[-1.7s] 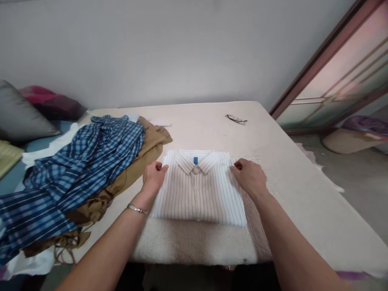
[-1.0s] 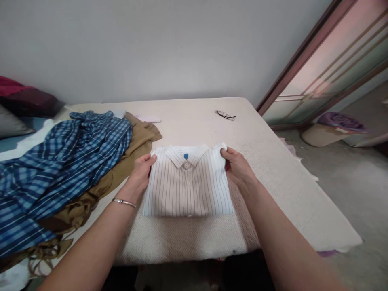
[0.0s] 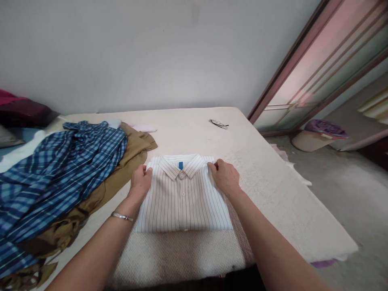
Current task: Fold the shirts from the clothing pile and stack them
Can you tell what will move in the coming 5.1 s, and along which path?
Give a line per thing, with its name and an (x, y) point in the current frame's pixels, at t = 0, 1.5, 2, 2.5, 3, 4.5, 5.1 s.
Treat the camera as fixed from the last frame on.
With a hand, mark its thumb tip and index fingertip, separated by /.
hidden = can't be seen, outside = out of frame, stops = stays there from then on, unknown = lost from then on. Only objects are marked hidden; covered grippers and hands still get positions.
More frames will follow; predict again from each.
white pinstriped shirt: (182, 195) (179, 196) (187, 193) (245, 189) (254, 191) (277, 189) (269, 186)
left hand: (150, 169)/(149, 170) (157, 177)/(150, 178) (168, 176)/(164, 171) (234, 174)/(228, 169) (241, 178)/(234, 171) (167, 205)/(167, 197) (159, 199)/(159, 198)
right hand: (212, 164)/(215, 170) (206, 179)/(212, 178) (218, 168)/(217, 167) (284, 170)/(281, 169) (291, 171)/(289, 170) (226, 178)/(236, 174) (225, 168)/(227, 166)

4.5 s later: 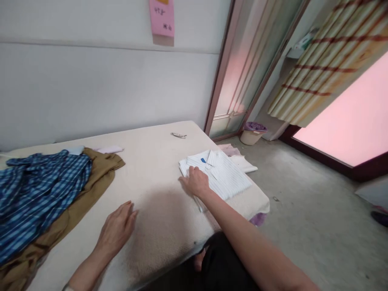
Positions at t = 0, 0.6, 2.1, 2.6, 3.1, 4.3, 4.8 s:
left hand: (135, 211)/(136, 204) (127, 207)/(128, 207) (132, 210)/(131, 210) (133, 209)/(133, 208) unknown
right hand: (182, 176)/(190, 172) (183, 169)/(185, 168) (190, 160)/(196, 155) (196, 161)/(203, 156) (197, 159)/(202, 157) (191, 161)/(193, 159) (184, 164)/(185, 163)

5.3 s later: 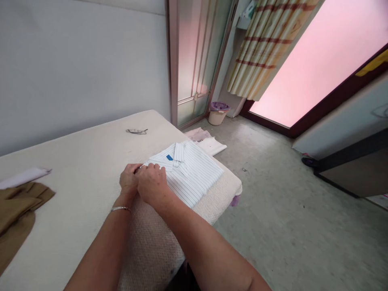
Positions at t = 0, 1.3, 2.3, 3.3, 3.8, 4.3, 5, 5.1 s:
white pinstriped shirt: (182, 174) (180, 182) (177, 178) (179, 178) (180, 178) (182, 180) (181, 183) (181, 183)
left hand: (141, 169)/(143, 166) (138, 170)/(143, 166) (145, 169)/(140, 169) (151, 179)/(148, 184) (178, 208)/(175, 221) (172, 208)/(169, 221) (157, 193)/(148, 180) (137, 212)/(132, 197)
right hand: (142, 177)/(144, 172) (185, 140)/(186, 140) (208, 157)/(208, 160) (208, 157)/(208, 160) (213, 161)/(212, 165) (215, 163)/(215, 166) (180, 159)/(186, 149) (179, 159)/(184, 150)

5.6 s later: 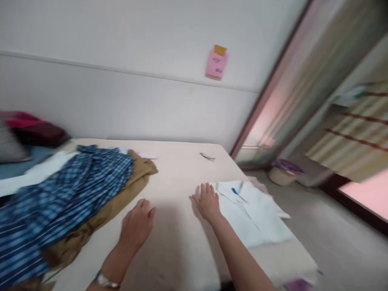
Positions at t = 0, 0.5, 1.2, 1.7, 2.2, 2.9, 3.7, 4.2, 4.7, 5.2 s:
blue plaid shirt: (65, 196) (60, 199) (133, 202) (145, 209) (163, 209) (163, 198) (156, 196) (152, 196) stops
left hand: (152, 208)/(150, 209) outside (157, 237)/(159, 226) (168, 267)/(173, 261) (135, 240)/(140, 227) (117, 210)/(118, 212) (125, 226)/(127, 218) (107, 224)/(116, 215) (124, 222)/(125, 228) (123, 219)/(124, 225)
right hand: (194, 195)/(201, 186) (165, 229)/(166, 224) (169, 205)/(162, 219) (171, 208)/(169, 209) unknown

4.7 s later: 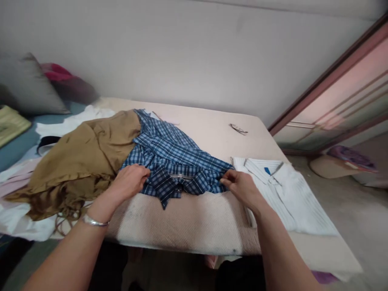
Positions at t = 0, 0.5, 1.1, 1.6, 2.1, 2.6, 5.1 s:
blue plaid shirt: (171, 159) (171, 157) (166, 155) (170, 157) (173, 157) (142, 233) (184, 173)
left hand: (143, 177)/(144, 182) (142, 175)/(143, 180) (120, 157)/(121, 158) (132, 161)/(135, 161) (138, 162)/(138, 163) outside/(13, 277) (110, 161)/(115, 162)
right hand: (222, 179)/(222, 181) (221, 188)/(219, 184) (210, 183)/(210, 188) (217, 179)/(215, 183) (215, 179)/(217, 184) (298, 241)/(297, 243) (175, 239)/(171, 233)

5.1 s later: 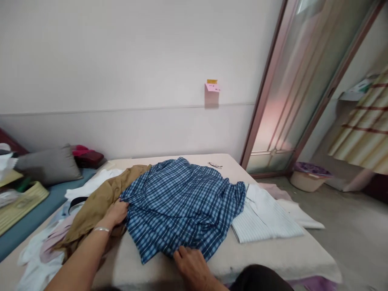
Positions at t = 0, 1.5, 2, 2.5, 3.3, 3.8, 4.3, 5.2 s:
blue plaid shirt: (181, 206) (207, 200) (205, 198) (203, 197) (200, 190) (195, 193) (195, 193) (196, 198)
brown garment: (100, 204) (111, 204) (109, 195) (116, 195) stops
left hand: (127, 207)/(130, 207) (155, 194)/(160, 186) (137, 175)/(136, 173) (172, 181)/(175, 182) (163, 196)/(172, 189) (158, 191)/(160, 194) (165, 190)/(165, 190) (153, 207)/(150, 207)
right hand: (182, 268)/(177, 262) (186, 245)/(182, 243) unknown

